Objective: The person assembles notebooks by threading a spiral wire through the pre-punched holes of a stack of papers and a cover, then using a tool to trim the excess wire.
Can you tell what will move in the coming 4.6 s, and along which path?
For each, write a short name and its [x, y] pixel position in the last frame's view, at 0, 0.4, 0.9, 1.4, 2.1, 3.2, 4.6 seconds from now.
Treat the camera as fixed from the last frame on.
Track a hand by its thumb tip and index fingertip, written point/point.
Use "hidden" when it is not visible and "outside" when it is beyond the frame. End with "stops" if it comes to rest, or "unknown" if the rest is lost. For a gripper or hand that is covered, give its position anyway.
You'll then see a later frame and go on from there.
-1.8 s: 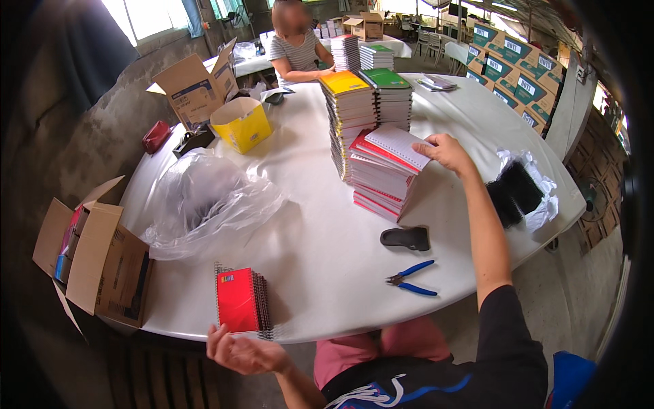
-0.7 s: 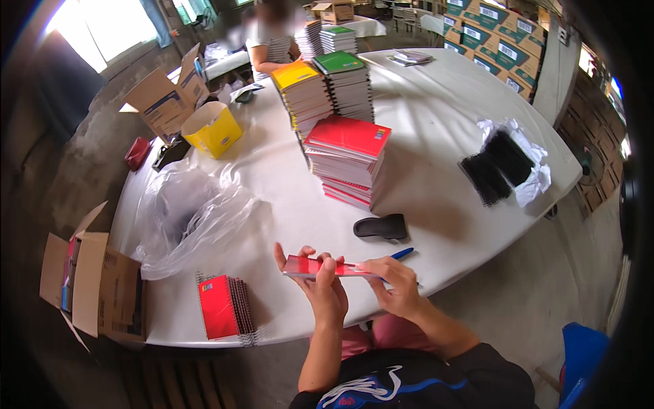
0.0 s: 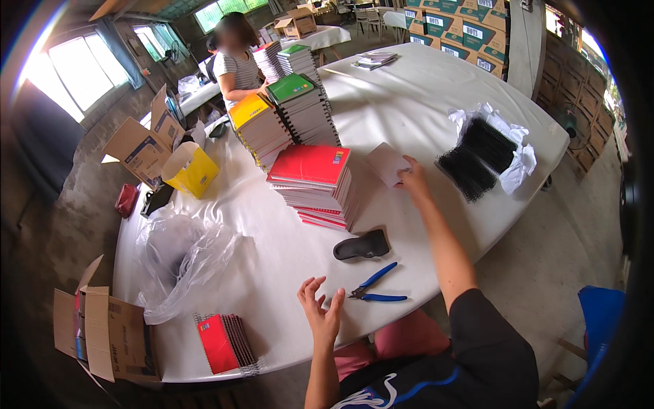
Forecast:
black rubber pad: [362, 245] [362, 245] [362, 245] [362, 245] [362, 245] [362, 245] [338, 280]
thin set of punched sheets with red cover: [389, 165] [376, 179] stops
red notebook: [310, 165] [310, 165] [317, 142] [305, 304] [304, 315] [312, 311] [318, 314]
left hand: [339, 291]/[320, 279] [325, 301]/[311, 292] [323, 294]/[305, 284] [295, 311]/[297, 303] [338, 303]/[313, 305] [345, 303]/[318, 302] [337, 312]/[307, 311]
right hand: [394, 173]/[399, 157] [355, 147]/[361, 140] [341, 148]/[351, 126] [415, 233]/[412, 197] [459, 142]/[448, 129] [344, 306]/[335, 295] [349, 284]/[334, 286]

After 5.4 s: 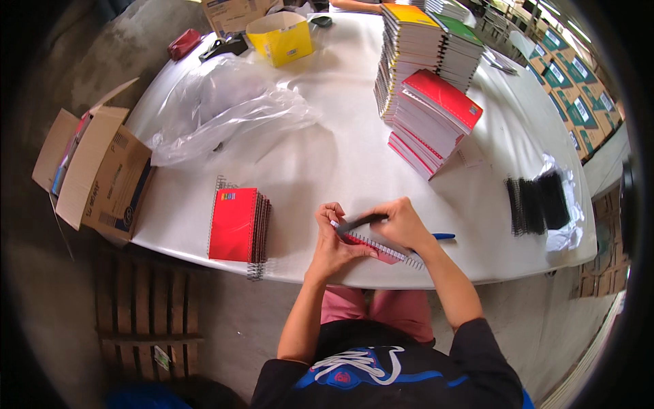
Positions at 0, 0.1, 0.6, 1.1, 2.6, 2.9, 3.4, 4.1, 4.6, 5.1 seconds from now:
blue-handled wire cutters: [439, 237] [439, 237] [430, 248] [389, 258] [424, 243] stops
black rubber pad: [363, 221] [370, 212] [413, 201] stops
red notebook: [366, 245] [367, 244] [357, 219] [354, 210] [230, 231] stops
red notebook: [443, 98] [443, 98] [443, 98] [443, 98] [443, 98] [448, 95] [453, 91] [474, 74] [394, 235] [375, 256]
black spiral wire: [383, 248] [376, 242] [363, 214] [365, 204] [253, 231] stops
left hand: [378, 250]/[335, 216] [377, 246]/[337, 217] [347, 231]/[330, 217] [349, 239]/[347, 230] [198, 253]/[201, 241] [183, 269]/[174, 257] [319, 245]/[311, 238] [434, 187]/[426, 156] [399, 235]/[399, 226] [373, 258]/[376, 248]
right hand: [383, 220]/[366, 215] [397, 208]/[385, 197] [418, 259]/[424, 234] [376, 273]/[375, 244] [335, 129]/[344, 80] [458, 102]/[468, 94] [458, 97]/[471, 89] [484, 81]/[486, 79] [496, 133]/[499, 128] [459, 155]/[473, 142]

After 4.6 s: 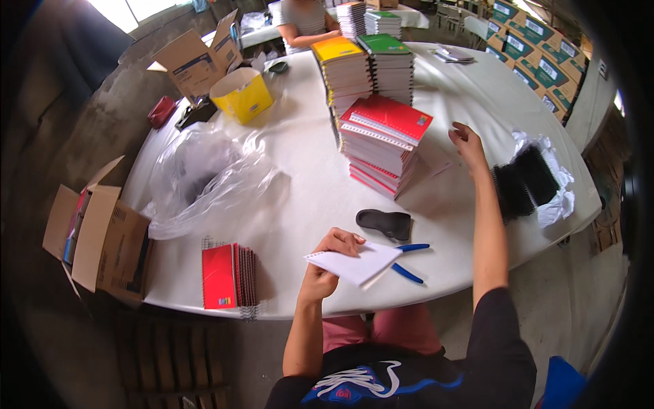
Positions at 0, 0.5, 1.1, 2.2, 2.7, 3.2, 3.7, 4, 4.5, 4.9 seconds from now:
black rubber pad: [384, 223] [384, 223] [384, 223] [384, 223] [384, 223] [384, 223] [384, 223] [384, 223] [370, 264] [369, 278]
thin set of punched sheets with red cover: [435, 163] [433, 161] [428, 216] hidden hidden hidden hidden hidden hidden hidden
red notebook: [354, 262] [342, 283] [363, 257] [338, 270] [333, 274] [335, 277] [332, 274] [336, 276] stops
black spiral wire: hidden hidden hidden hidden [363, 276] [376, 258] [372, 259] [392, 280] [379, 278] [389, 281]
left hand: [357, 261]/[355, 253] [338, 285]/[340, 276] [350, 257]/[348, 236] [357, 274]/[331, 254] [349, 285]/[306, 260] [370, 273]/[345, 271] [368, 273]/[341, 262] [362, 278]/[337, 263] [360, 282]/[332, 276] [358, 280]/[333, 273]
right hand: [452, 133]/[456, 126] [428, 165]/[440, 147] [418, 231]/[431, 206] [407, 254]/[402, 219] [361, 275]/[345, 258] [382, 263]/[375, 254] [370, 274]/[363, 250] [382, 270]/[370, 247] [382, 263]/[367, 258] [377, 256]/[362, 255]

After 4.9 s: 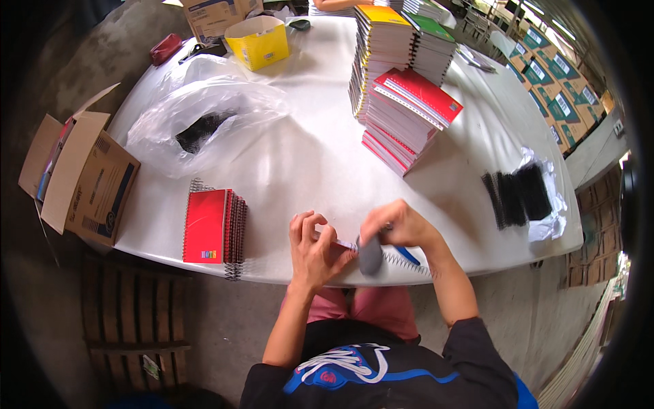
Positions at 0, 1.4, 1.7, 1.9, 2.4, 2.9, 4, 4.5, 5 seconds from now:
blue-handled wire cutters: [406, 253] [406, 253] [401, 238] [388, 251] [352, 248] [396, 232] [426, 236] stops
black rubber pad: [372, 251] [350, 180] stops
red notebook: [335, 247] [339, 238] [338, 233] [337, 232] [331, 215] [320, 219] [203, 216] [215, 223] [206, 222]
black spiral wire: [390, 258] [342, 227] [347, 223] [345, 217] [339, 205] [323, 199] [183, 195] [194, 216] [187, 218]
left hand: [358, 251]/[333, 238] [322, 229]/[302, 217] [320, 227]/[282, 202] [318, 227]/[272, 204] [322, 231]/[280, 210] [293, 223]/[244, 207] [177, 267]/[183, 239] [176, 256]/[191, 231] [155, 282]/[155, 263]
right hand: [382, 228]/[369, 224] [401, 203]/[410, 172] [399, 250]/[405, 228] [380, 256]/[383, 227] [343, 264]/[339, 235] [392, 242]/[397, 219] [185, 249]/[157, 249] [225, 180]/[220, 191] [329, 122]/[339, 87]

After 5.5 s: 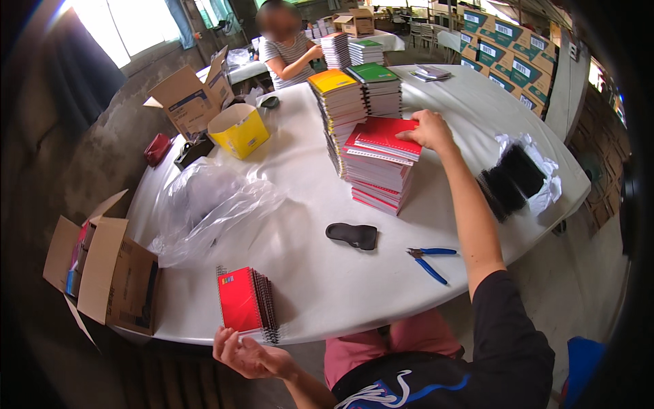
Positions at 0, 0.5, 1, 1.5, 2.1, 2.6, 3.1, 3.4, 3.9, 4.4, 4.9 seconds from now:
black rubber pad: [352, 236] [352, 236] [352, 236] [352, 236] [352, 236] [352, 236] [352, 236] [357, 222] [384, 263] [389, 262] [355, 296]
red notebook: [391, 135] [412, 134] [355, 282] [360, 273] [351, 283] [350, 279] [350, 285] [352, 287] [357, 286] [353, 283] [351, 287]
black spiral wire: hidden hidden hidden [472, 171] [398, 260] [404, 275] [409, 282] [408, 284] [403, 281] [394, 279] [386, 287]
left hand: [243, 339]/[235, 334] [360, 256]/[339, 234] [358, 291]/[354, 283] [389, 269]/[358, 262] [380, 276]/[361, 273] [384, 278]/[361, 273] [378, 286]/[353, 280] [382, 288]/[354, 282] [380, 288]/[354, 282] [372, 289]/[337, 278] [367, 290]/[324, 275]
right hand: [395, 140]/[411, 121] [419, 147]/[434, 149] [479, 198]/[484, 186] [485, 177]/[473, 161] [401, 264]/[393, 255] [391, 276]/[385, 269] [370, 249]/[359, 232] [373, 229]/[360, 211] [392, 264]/[380, 262] [381, 270]/[368, 267] [362, 270]/[348, 270]

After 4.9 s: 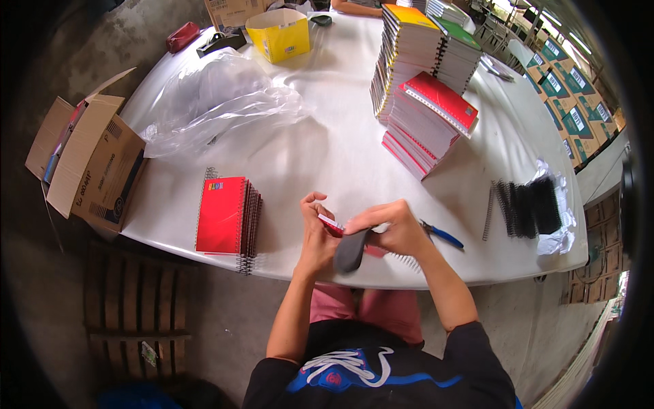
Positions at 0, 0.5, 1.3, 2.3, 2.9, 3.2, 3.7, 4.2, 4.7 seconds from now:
blue-handled wire cutters: [437, 234] [437, 234] [386, 247] [433, 253] stops
black rubber pad: [352, 248] [369, 191] [398, 201] stops
red notebook: [350, 236] [358, 237] [363, 217] [298, 228] [220, 215] stops
red notebook: [440, 101] [440, 101] [440, 101] [440, 101] [440, 101] [440, 101] [446, 104] [472, 99] [361, 210]
black spiral wire: [386, 252] [367, 233] [374, 205] [298, 199] [245, 217] stops
left hand: [366, 246]/[326, 212] [361, 237]/[327, 211] [351, 227]/[320, 196] [245, 248]/[236, 237] [205, 236]/[201, 228] [213, 226]/[208, 220] [177, 260]/[161, 250] [307, 241]/[294, 228] [356, 220]/[359, 208]
right hand: [370, 223]/[357, 217] [393, 197]/[388, 179] [376, 264]/[377, 235] [335, 217]/[338, 191] [238, 190]/[243, 171] [241, 201]/[243, 165] [464, 105]/[477, 105] [483, 112]/[492, 109] [433, 211]/[446, 188]

